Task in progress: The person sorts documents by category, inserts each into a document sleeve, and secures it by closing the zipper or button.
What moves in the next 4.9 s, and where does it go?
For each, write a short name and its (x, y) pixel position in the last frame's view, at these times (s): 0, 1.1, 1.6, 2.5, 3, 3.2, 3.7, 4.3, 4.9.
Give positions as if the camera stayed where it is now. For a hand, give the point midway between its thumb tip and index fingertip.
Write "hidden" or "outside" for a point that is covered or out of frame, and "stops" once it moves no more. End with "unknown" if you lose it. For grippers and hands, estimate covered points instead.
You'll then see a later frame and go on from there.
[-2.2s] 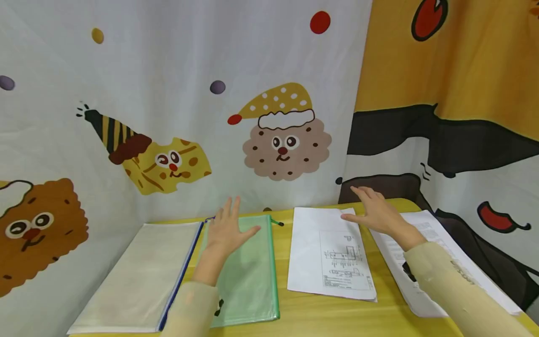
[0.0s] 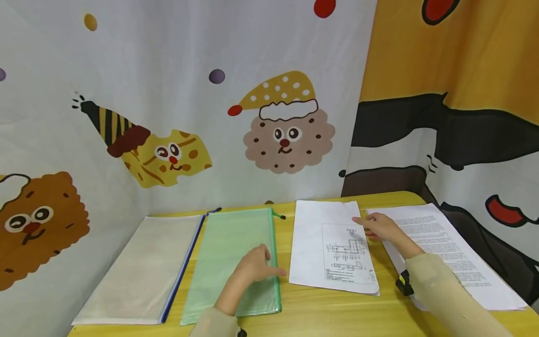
green zipper document sleeve: (233, 263) (228, 259) (227, 258) (223, 254) (226, 252) (226, 252) (225, 252) (229, 253) (231, 253)
papers with technical diagram: (331, 246) (327, 247) (329, 246) (329, 240) (331, 239) (332, 239) (315, 250) (302, 240) (293, 242)
left hand: (279, 267) (264, 272) (259, 268) (254, 262) (257, 273) (259, 272) (261, 271) (266, 263) (269, 261)
right hand: (363, 220) (364, 235) (364, 229) (364, 217) (363, 217) (359, 214) (335, 219) (330, 217) (322, 219)

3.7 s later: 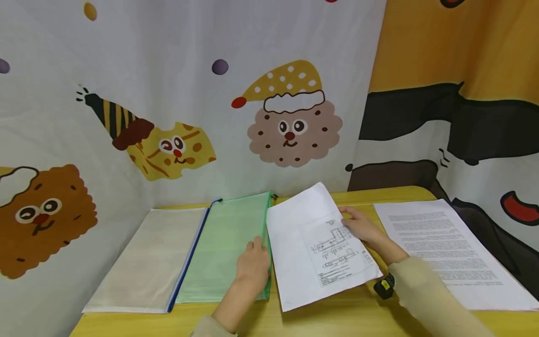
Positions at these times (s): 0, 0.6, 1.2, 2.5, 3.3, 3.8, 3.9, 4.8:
papers with technical diagram: (319, 245) (306, 236) (298, 237) (280, 242) (269, 243) (259, 246) (257, 247) (248, 250)
left hand: (265, 265) (270, 258) (272, 257) (274, 257) stops
right hand: (340, 215) (336, 213) (327, 214) (310, 217) (301, 221) (291, 225) (290, 226) (280, 228)

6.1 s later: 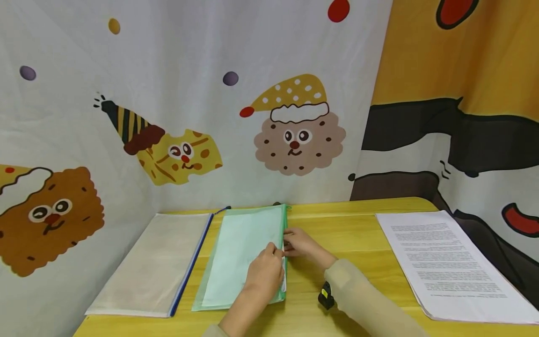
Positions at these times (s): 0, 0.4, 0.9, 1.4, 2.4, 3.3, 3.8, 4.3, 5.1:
green zipper document sleeve: (244, 256) (245, 257) (245, 257) (245, 257) (254, 259) stops
papers with technical diagram: (248, 256) (248, 257) (248, 257) (247, 258) (257, 260) stops
left hand: (282, 262) (283, 261) (284, 262) (284, 263) (264, 210) (271, 203) (272, 202) (276, 199) (277, 199)
right hand: (284, 237) (288, 236) (287, 238) (286, 242) (286, 244) (285, 244) (286, 237) (284, 197) (287, 200)

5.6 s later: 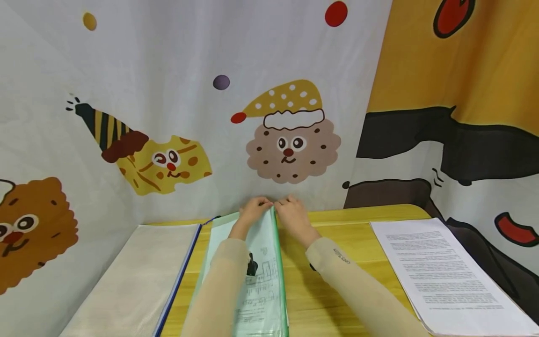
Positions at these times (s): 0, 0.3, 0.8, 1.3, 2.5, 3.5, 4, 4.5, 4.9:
left hand: (273, 206) (273, 206) (272, 205) (273, 203) (272, 204) (273, 205) (274, 205) (276, 209) (279, 237)
right hand: (278, 210) (279, 216) (282, 219) (283, 218) (284, 234) (291, 269) (297, 295) (297, 293) (301, 289)

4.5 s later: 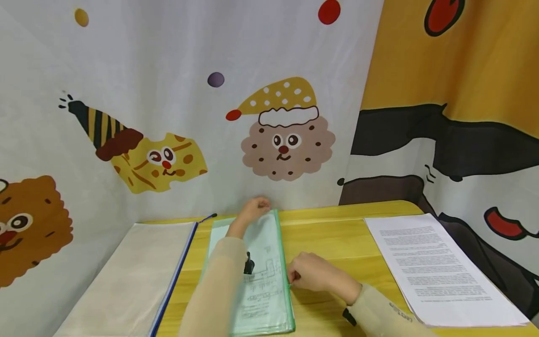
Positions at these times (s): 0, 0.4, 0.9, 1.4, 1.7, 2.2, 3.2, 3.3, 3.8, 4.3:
left hand: (272, 206) (275, 234) (290, 313) (292, 322) (285, 278) (287, 272) (249, 248) (239, 246) (182, 247) (172, 275)
right hand: (293, 288) (296, 285) (295, 286) (294, 287) (291, 287) (290, 298) (298, 315) (298, 315) (309, 303) (328, 283)

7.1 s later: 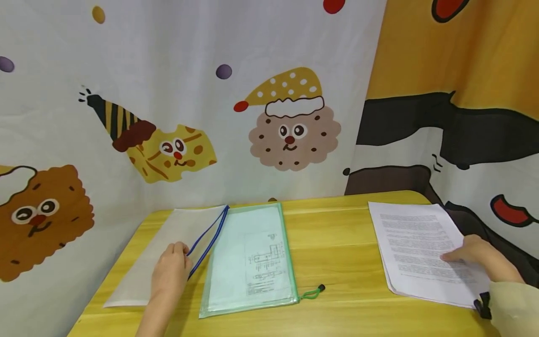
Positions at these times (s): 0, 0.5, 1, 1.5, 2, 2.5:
clear sleeve with blue zipper: (169, 255) (170, 254) (174, 253) (180, 251) (186, 251) (191, 250)
stack of printed text pages: hidden hidden hidden (381, 236) (352, 237) (319, 246)
left hand: (187, 257) (185, 256) (188, 255) (197, 253) (204, 253) (210, 253)

